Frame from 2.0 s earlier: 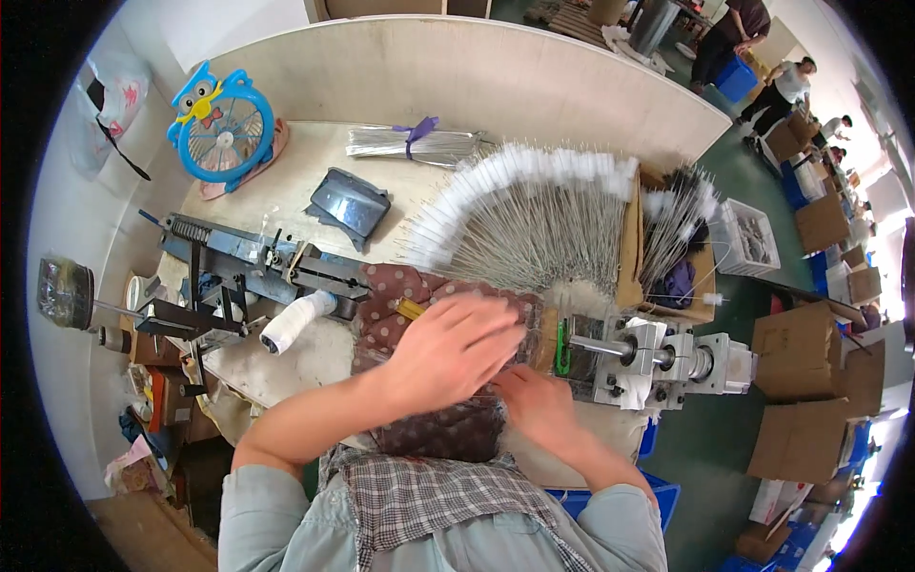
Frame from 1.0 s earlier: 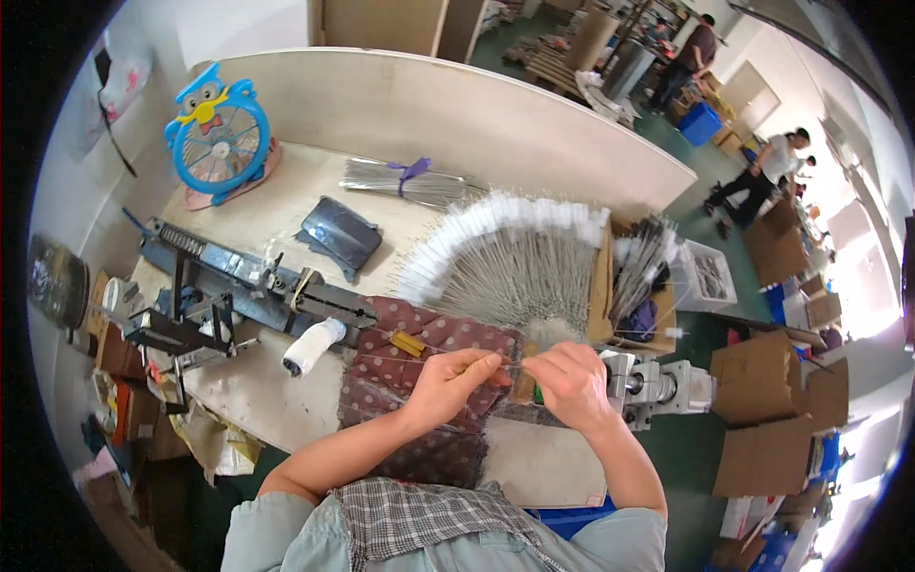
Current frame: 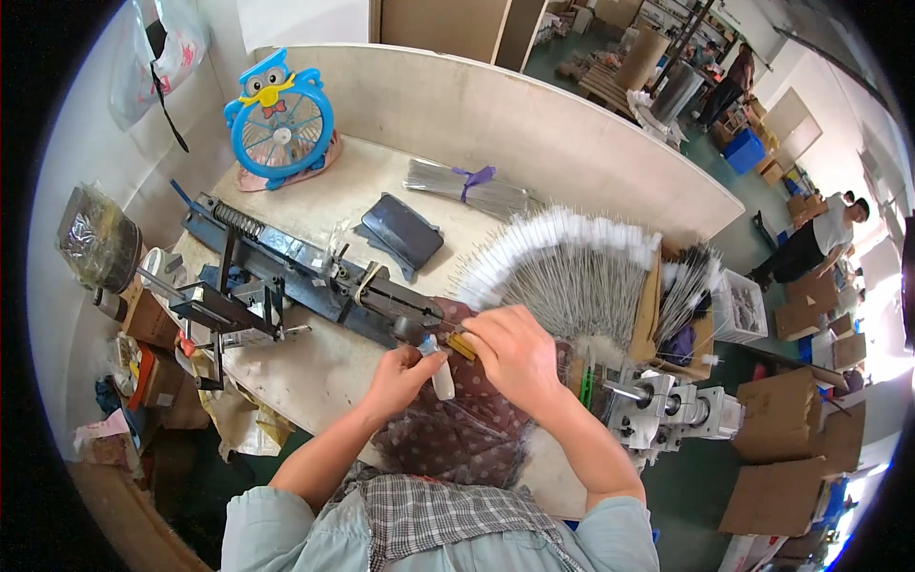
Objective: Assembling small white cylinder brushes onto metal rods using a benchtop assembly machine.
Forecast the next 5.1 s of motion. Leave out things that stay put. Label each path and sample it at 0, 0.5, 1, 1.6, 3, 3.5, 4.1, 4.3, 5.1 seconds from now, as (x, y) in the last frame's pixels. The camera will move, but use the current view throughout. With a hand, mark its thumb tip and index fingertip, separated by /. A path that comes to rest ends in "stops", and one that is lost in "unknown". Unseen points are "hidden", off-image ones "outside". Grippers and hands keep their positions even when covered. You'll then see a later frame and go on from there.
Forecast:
small yellow brass tool: (460, 346) (458, 361) (457, 375) (524, 353) (516, 361) (474, 325) (467, 337) stops
thin metal wire rod: (457, 326) (513, 350) stops
small white brush bristle tuft: hidden hidden (291, 346) hidden (489, 339) (460, 330) stops
left hand: (439, 358)/(434, 367) (432, 371)/(419, 358) (280, 339)/(290, 343) (329, 340)/(345, 349) (489, 350)/(496, 356) (457, 335)/(467, 346) (432, 323)/(459, 330) (445, 329)/(460, 330) (445, 333)/(463, 330)
right hand: (472, 341)/(471, 329) (460, 360)/(462, 349) (470, 378)/(469, 365) (540, 362)/(542, 347) (525, 363)/(523, 349) (480, 331)/(484, 323) (461, 345)/(470, 318) (474, 346)/(478, 322) (471, 348)/(470, 325)

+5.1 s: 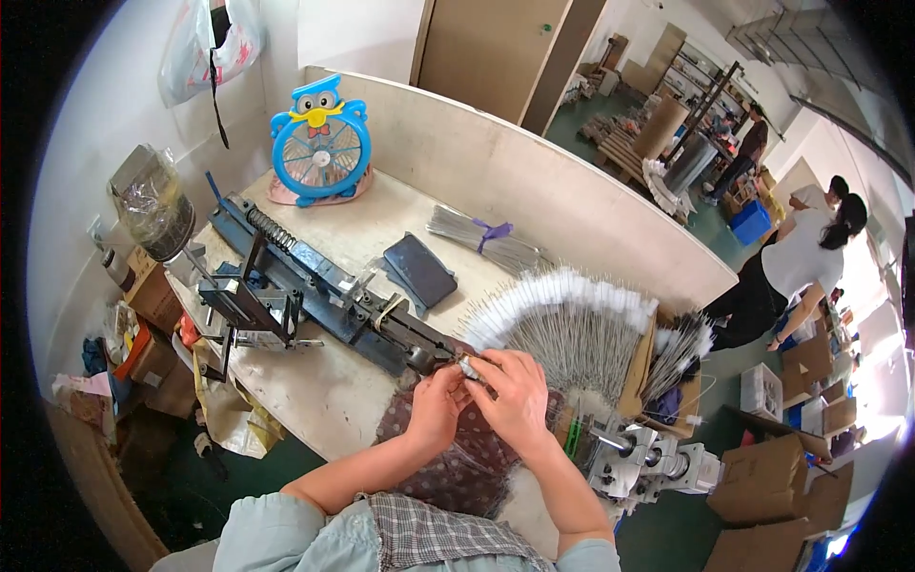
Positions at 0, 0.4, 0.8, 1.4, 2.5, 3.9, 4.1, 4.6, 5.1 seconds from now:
small yellow brass tool: (473, 370) (469, 369) (473, 370) (475, 371) (458, 382) stops
machine lever with white wrapped handle: (431, 389) (431, 389) (431, 389) (431, 389) (431, 389) (390, 362) (367, 350) (367, 350) (413, 383)
thin metal wire rod: (521, 399) (521, 399) (521, 399) (521, 399) (521, 399) (521, 399) (521, 399) (503, 376) hidden
thin metal wire rod: hidden hidden hidden hidden hidden hidden (608, 376) (582, 397) (475, 364)
small white brush bristle tuft: (467, 368) (464, 365) (468, 365) (471, 367) (497, 422) (497, 422) (497, 422) (483, 368) hidden
left hand: (451, 367)/(467, 368) (445, 366)/(464, 365) (458, 368)/(468, 367) (468, 373)/(470, 366) (436, 388)/(447, 381) (379, 355)/(410, 376) (436, 417)/(452, 438) (551, 398)/(553, 393) (405, 388)/(430, 407)
right hand: (474, 384)/(476, 362) (471, 379)/(472, 360) (478, 384)/(482, 365) (482, 386)/(489, 371) (513, 432)/(516, 424) (543, 480)/(537, 465) (622, 450)/(623, 437) (589, 404)/(592, 401) (479, 377)/(480, 371)

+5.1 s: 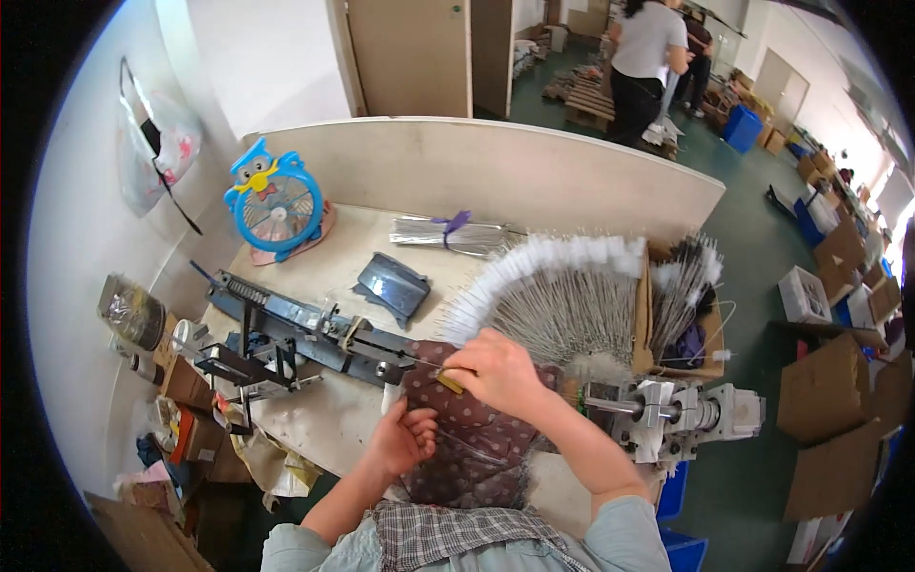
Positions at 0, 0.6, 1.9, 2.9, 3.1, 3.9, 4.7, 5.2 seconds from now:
small yellow brass tool: (450, 382) (450, 382) (511, 503) (508, 487) (515, 487) (499, 473) (486, 433) (494, 405)
machine lever with white wrapped handle: (390, 398) (419, 405) (410, 405) stops
thin metal wire rod: (436, 366) (423, 362) (474, 383) stops
left hand: (404, 402)/(430, 414) (439, 407)/(425, 418) (457, 470)/(475, 449) (458, 497)/(461, 468) (419, 467)/(417, 432) (347, 406)/(335, 388) (305, 384)/(317, 392) (367, 405)/(373, 408)
right hand: (451, 377)/(452, 370) (433, 367)/(434, 361) (511, 507)/(509, 496) (509, 495)/(515, 482) (514, 496)/(520, 480) (496, 479)/(503, 466) (492, 437)/(490, 426) (505, 408)/(500, 392)

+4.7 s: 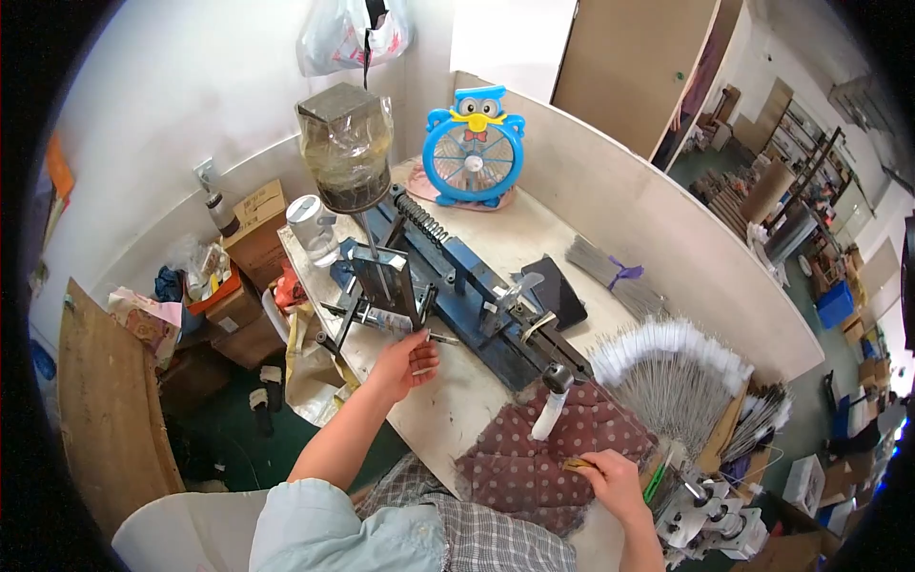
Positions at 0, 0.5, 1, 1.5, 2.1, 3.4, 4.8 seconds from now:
small yellow brass tool: (576, 463) (616, 443) (628, 428) (603, 386) (604, 398) stops
small white brush bristle tuft: hidden (496, 382) (610, 422) (586, 388) (590, 391) stops
left hand: (422, 333)/(428, 346) (489, 388)/(491, 394) (608, 422)/(611, 427) (583, 395)/(587, 401) (569, 380)/(586, 397) (581, 393)/(588, 392) (585, 394)/(589, 395)
right hand: (582, 470)/(586, 459) (626, 450)/(632, 436) (634, 436)/(636, 424) (608, 394)/(614, 389) (595, 400)/(608, 386) (601, 414)/(609, 398) (599, 414)/(611, 397)

